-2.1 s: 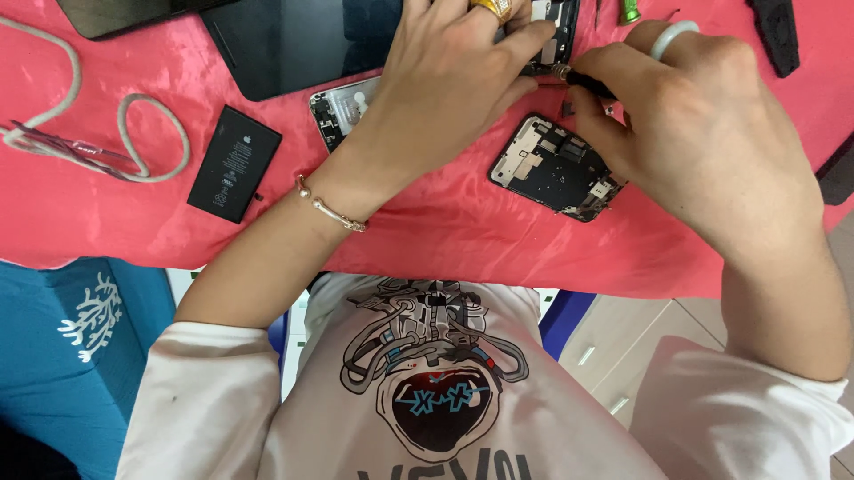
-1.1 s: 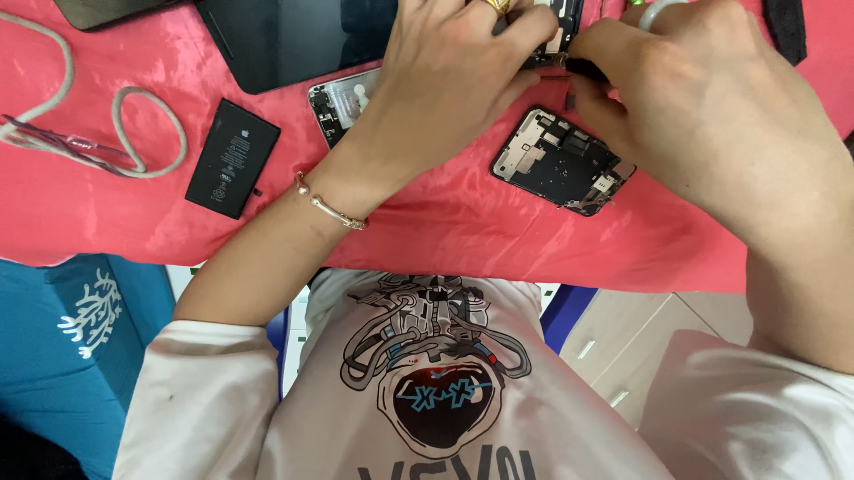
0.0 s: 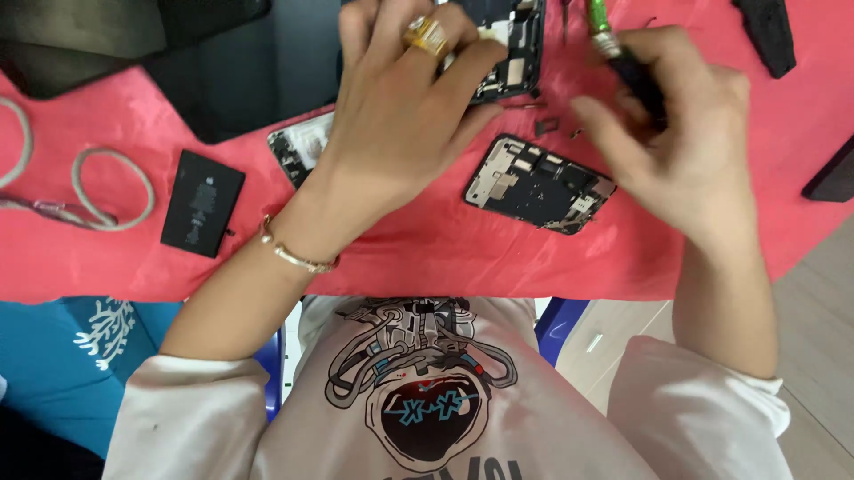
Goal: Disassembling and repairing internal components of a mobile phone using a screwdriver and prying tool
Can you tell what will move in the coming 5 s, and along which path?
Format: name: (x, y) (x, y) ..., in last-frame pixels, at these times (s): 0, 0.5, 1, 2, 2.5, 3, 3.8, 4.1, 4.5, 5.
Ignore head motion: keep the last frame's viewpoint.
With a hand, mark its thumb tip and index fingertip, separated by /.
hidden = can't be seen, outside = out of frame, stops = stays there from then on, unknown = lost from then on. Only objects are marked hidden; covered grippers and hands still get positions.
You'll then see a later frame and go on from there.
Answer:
black-handled precision screwdriver: (631, 73) (550, 75) (551, 61) (565, 41) (668, 123) (662, 129) hidden hidden hidden hidden
left hand: (512, 95)/(493, 52) (502, 59)/(480, 48) (503, 52)/(484, 41) (498, 52)/(497, 47) (509, 52)/(505, 61) (510, 51)/(502, 65) (500, 57)/(475, 76) (488, 51)/(470, 82) (492, 87)/(496, 54) (508, 85)/(499, 57)
right hand: (581, 93)/(612, 59) (513, 88)/(520, 55) (512, 74)/(526, 51) (529, 55)/(548, 59) (656, 124)/(677, 111) (687, 135)/(689, 133) (523, 64)/(539, 64) (521, 52)/(545, 66) (523, 64)/(546, 64) (534, 55)/(537, 51)

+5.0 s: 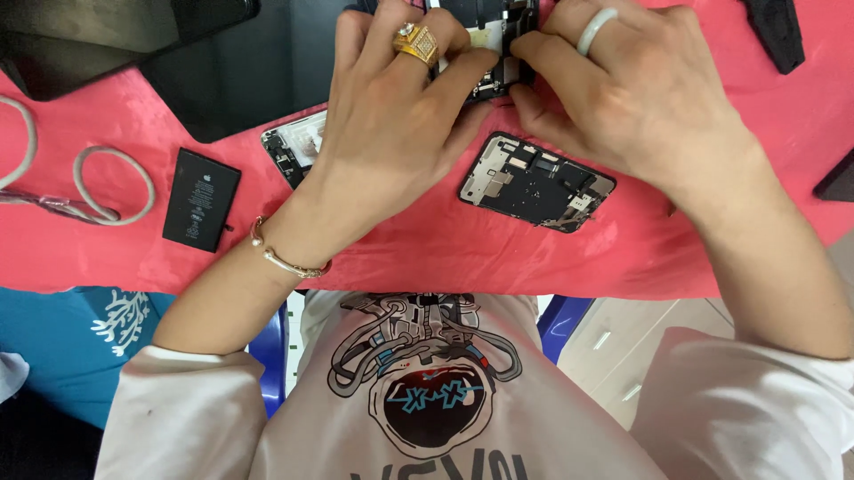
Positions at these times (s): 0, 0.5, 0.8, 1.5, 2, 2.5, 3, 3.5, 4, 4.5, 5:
black-handled precision screwdriver: hidden hidden hidden (651, 120) (663, 128) (687, 127) (594, 105) (571, 106) (574, 99) (593, 114) (558, 132)
left hand: (498, 82)/(488, 54) (501, 84)/(487, 57) (498, 80)/(488, 57) (498, 82)/(494, 53) (516, 91)/(524, 30) (510, 81)/(518, 42) (513, 84)/(511, 39) (501, 85)/(497, 33) (504, 61)/(508, 40) (508, 71)/(510, 33) (508, 70)/(517, 23)
right hand: (527, 50)/(529, 47) (520, 60)/(529, 48) (515, 72)/(524, 50) (671, 73)/(673, 80) (654, 132)/(672, 110) (686, 132)/(694, 126) (540, 94)/(559, 78) (539, 85)/(544, 84) (544, 89)/(554, 84) (565, 93)/(558, 86) (553, 111)/(538, 77)

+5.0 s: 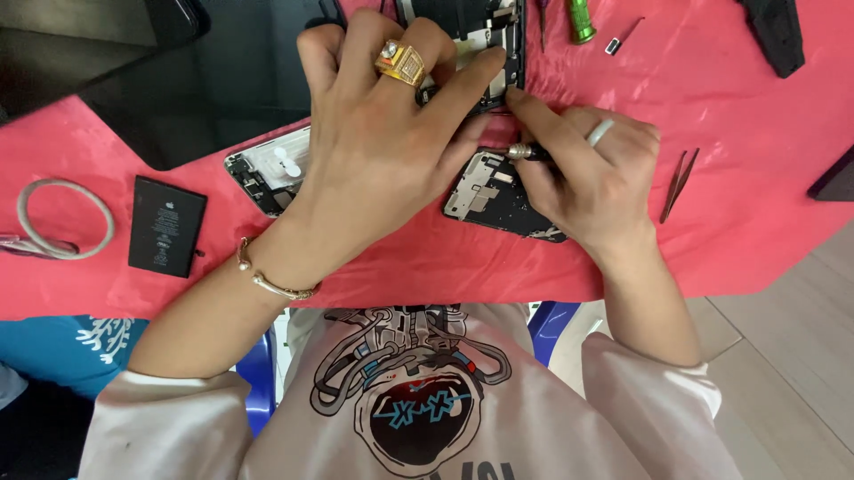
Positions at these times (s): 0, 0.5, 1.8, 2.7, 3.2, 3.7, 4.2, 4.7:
black-handled precision screwdriver: (540, 153) (581, 144) (539, 143) (535, 140) (524, 135) stops
left hand: (484, 94)/(490, 47) (486, 87)/(488, 47) (477, 77)/(481, 47) (474, 89)/(471, 55) (469, 90)/(467, 60) (471, 102)/(468, 54) (469, 101)/(460, 59) (468, 108)/(467, 54)
right hand: (535, 129)/(518, 96) (557, 136)/(576, 119) (535, 137)/(540, 117) (534, 139)/(537, 110) (523, 138)/(530, 102) (530, 132)/(538, 115) (529, 128)/(538, 113) (524, 124)/(531, 116)

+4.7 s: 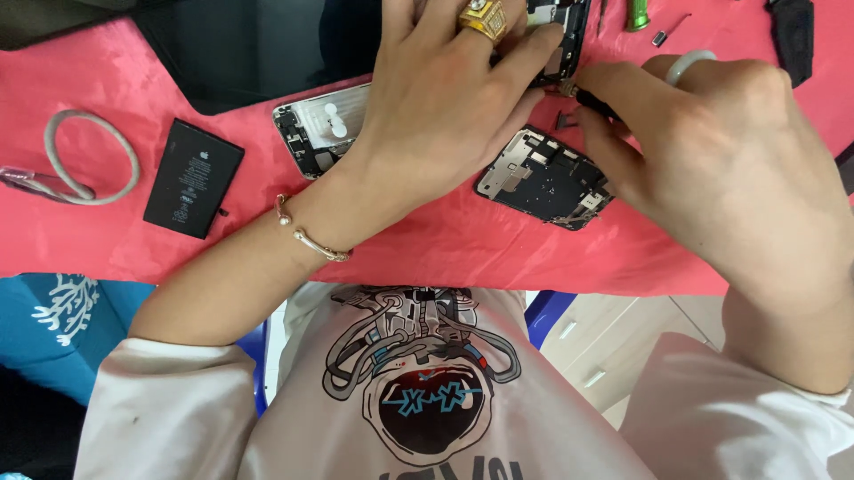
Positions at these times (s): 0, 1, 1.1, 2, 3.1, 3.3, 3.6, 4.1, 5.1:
black-handled precision screwdriver: (594, 103) (594, 104) (595, 103) (581, 99) (585, 100) (586, 99) (584, 99) (576, 98) (567, 96)
left hand: (537, 79)/(549, 23) (539, 74)/(545, 30) (540, 72)/(543, 27) (544, 74)/(548, 28) (543, 72)/(544, 30) (544, 70)/(545, 34) (544, 74)/(543, 33) (547, 71)/(545, 28) (534, 65)/(532, 32)
right hand: (592, 99)/(600, 91) (583, 102)/(619, 115) (587, 98)/(623, 117) (575, 102)/(616, 100) (577, 100)/(631, 114) (569, 107)/(621, 110) (571, 104)/(629, 109) (566, 107)/(624, 102) (567, 112)/(598, 80)

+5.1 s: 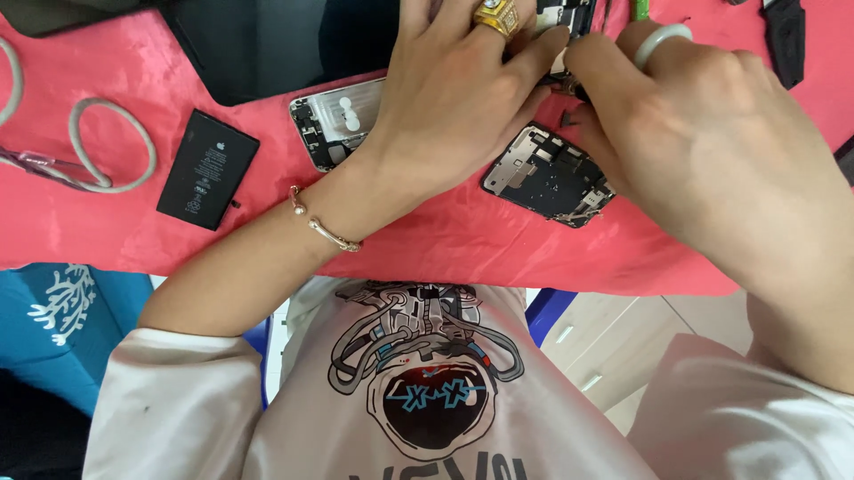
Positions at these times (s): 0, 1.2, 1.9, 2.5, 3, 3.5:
black-handled precision screwdriver: (582, 93) (581, 95) (611, 60) (638, 27) (619, 30) hidden
left hand: (552, 63)/(551, 31) (555, 70)/(542, 41) (589, 101)/(585, 71) (595, 107)/(590, 78) (594, 109)/(582, 81) (582, 91)/(576, 62)
right hand: (582, 109)/(613, 78) (583, 119)/(601, 68) (638, 123)/(628, 78) (641, 91)/(626, 96) (637, 93)/(612, 101) unknown

